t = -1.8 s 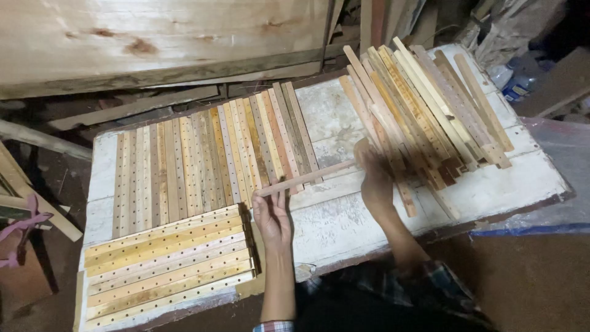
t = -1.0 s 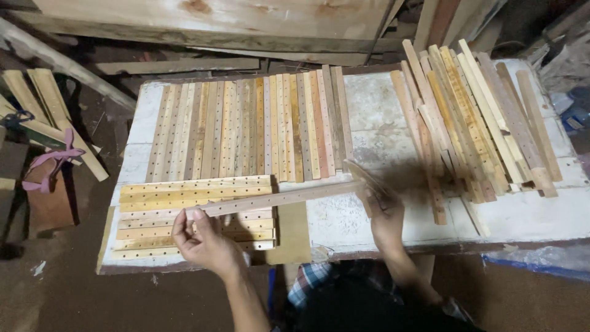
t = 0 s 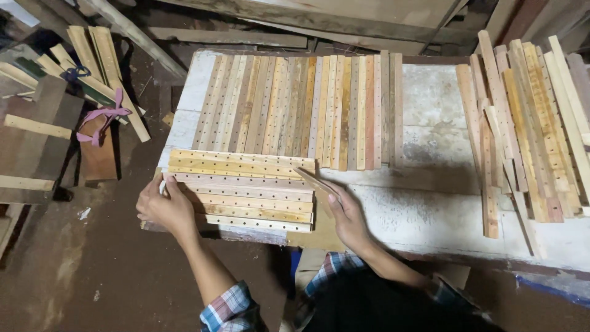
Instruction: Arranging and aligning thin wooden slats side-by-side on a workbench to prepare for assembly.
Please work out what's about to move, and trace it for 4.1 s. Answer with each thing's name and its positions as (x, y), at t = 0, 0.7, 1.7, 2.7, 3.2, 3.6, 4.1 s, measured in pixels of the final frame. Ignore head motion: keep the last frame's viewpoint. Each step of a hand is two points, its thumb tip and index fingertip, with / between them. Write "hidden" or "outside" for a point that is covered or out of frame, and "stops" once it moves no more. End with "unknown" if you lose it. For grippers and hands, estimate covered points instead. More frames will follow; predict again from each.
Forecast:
orange-tan drilled wooden slat: (485, 149) (485, 149) (505, 174) (414, 156) (414, 158) (399, 164) (399, 163)
round tan sandpaper disc: (319, 184) (319, 186) (489, 230) (459, 151) (464, 162) (456, 164) (387, 149)
left hand: (172, 180)/(162, 176) (181, 173)/(158, 166) (482, 231)/(485, 214) (342, 158)/(345, 144) (342, 152)/(349, 137) (327, 158)/(337, 148) (328, 158)/(337, 147)
right hand: (334, 193)/(323, 178) (333, 195)/(322, 178) (505, 240)/(490, 233) (455, 163)/(457, 141) (458, 179)/(457, 158) (451, 183)/(449, 164) (391, 177)/(377, 160)

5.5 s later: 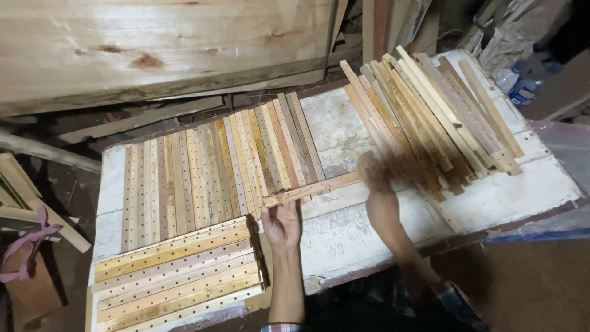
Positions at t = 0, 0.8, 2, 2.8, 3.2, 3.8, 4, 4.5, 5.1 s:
round tan sandpaper disc: (369, 167) (347, 169) (371, 166) (306, 181) (375, 163) (367, 167) (342, 170) (366, 165) (376, 164)
right hand: (375, 188)/(368, 176) (357, 191)/(339, 174) (373, 184)/(364, 168) (316, 207)/(297, 194) (378, 182)/(369, 164) (370, 189)/(360, 173) (348, 191)/(334, 176) (370, 182)/(360, 168) (378, 178)/(368, 164)

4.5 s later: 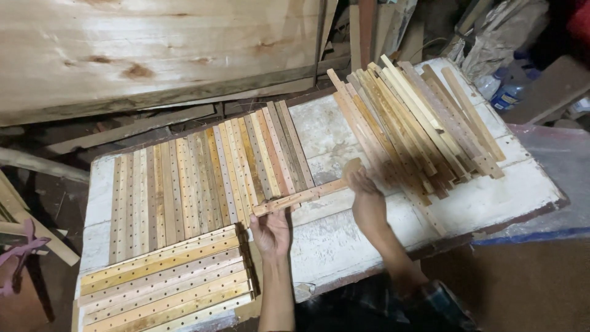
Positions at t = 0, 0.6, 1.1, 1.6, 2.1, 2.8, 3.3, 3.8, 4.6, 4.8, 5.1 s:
round tan sandpaper disc: (354, 172) (364, 170) (304, 185) (324, 179) (359, 169) (348, 172) (362, 169) (324, 179) (360, 172) (317, 180) (357, 168)
right hand: (358, 189)/(349, 175) (366, 185)/(356, 171) (316, 208)/(296, 198) (329, 198)/(314, 185) (364, 186)/(354, 170) (353, 191)/(345, 177) (367, 186)/(359, 169) (333, 197)/(318, 184) (363, 190)/(356, 173) (323, 205)/(310, 191) (363, 185)/(352, 168)

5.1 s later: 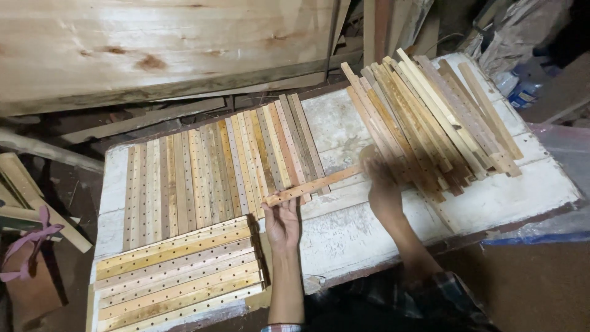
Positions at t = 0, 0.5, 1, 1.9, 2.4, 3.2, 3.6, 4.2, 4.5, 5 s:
round tan sandpaper disc: (371, 160) (307, 180) (286, 190) (355, 164) (290, 186) (345, 167) (292, 185) (317, 174) (347, 166) (301, 180)
right hand: (377, 178)/(366, 161) (318, 202)/(300, 191) (299, 217)/(279, 209) (358, 181)/(348, 167) (297, 211)/(282, 202) (350, 189)/(336, 176) (305, 211)/(287, 202) (324, 199)/(311, 186) (351, 186)/(341, 171) (313, 203)/(296, 193)

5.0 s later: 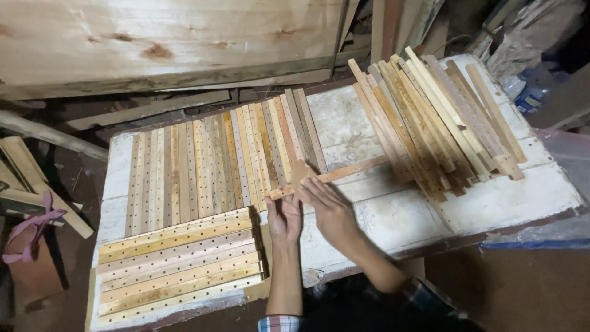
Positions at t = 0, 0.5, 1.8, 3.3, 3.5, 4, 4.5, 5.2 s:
orange-tan drilled wooden slat: (328, 177) (329, 179) (326, 182) (326, 182) (327, 182) (309, 200) (186, 271) (183, 260)
round tan sandpaper disc: (304, 176) (382, 161) (349, 169) (332, 175) (377, 166) (390, 169) (269, 231) (260, 223)
left hand: (267, 196)/(274, 183) (264, 198)/(266, 188) (265, 199)/(268, 189) (263, 198)/(268, 192) (264, 197)/(270, 193) (231, 216)/(224, 217) (92, 295)/(93, 291) (111, 277)/(104, 277)
right hand: (315, 200)/(299, 189) (387, 174)/(380, 158) (354, 185)/(343, 170) (341, 198)/(328, 181) (378, 174)/(374, 165) (400, 179)/(400, 170) (283, 230)/(274, 212) (272, 223)/(266, 206)

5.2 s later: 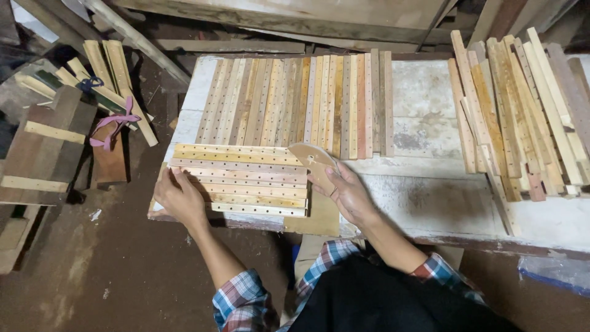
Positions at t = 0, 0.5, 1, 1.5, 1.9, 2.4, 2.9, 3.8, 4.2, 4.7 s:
pale pink drilled wooden slat: (470, 90) (470, 90) (465, 89) (458, 86) (454, 93) (407, 138) (399, 131) (397, 133) (394, 136) (393, 137)
round tan sandpaper disc: (315, 164) (441, 171) (474, 146) (471, 144) (453, 145) (408, 134) (447, 139) (358, 117) (448, 138) (406, 129)
left hand: (175, 172)/(168, 171) (349, 154)/(350, 145) (451, 144)/(454, 131) (456, 146)/(454, 137) (435, 147)/(428, 137) (342, 141)/(348, 136) (332, 125)/(339, 115) (328, 135)/(332, 125) stops
right hand: (328, 167)/(325, 151) (454, 180)/(451, 174) (482, 147)/(474, 149) (485, 140)/(479, 143) (467, 142)/(461, 135) (412, 151)/(405, 131) (442, 159)/(443, 138) (354, 145)/(346, 126) (439, 156)/(443, 136) (405, 156)/(398, 134)

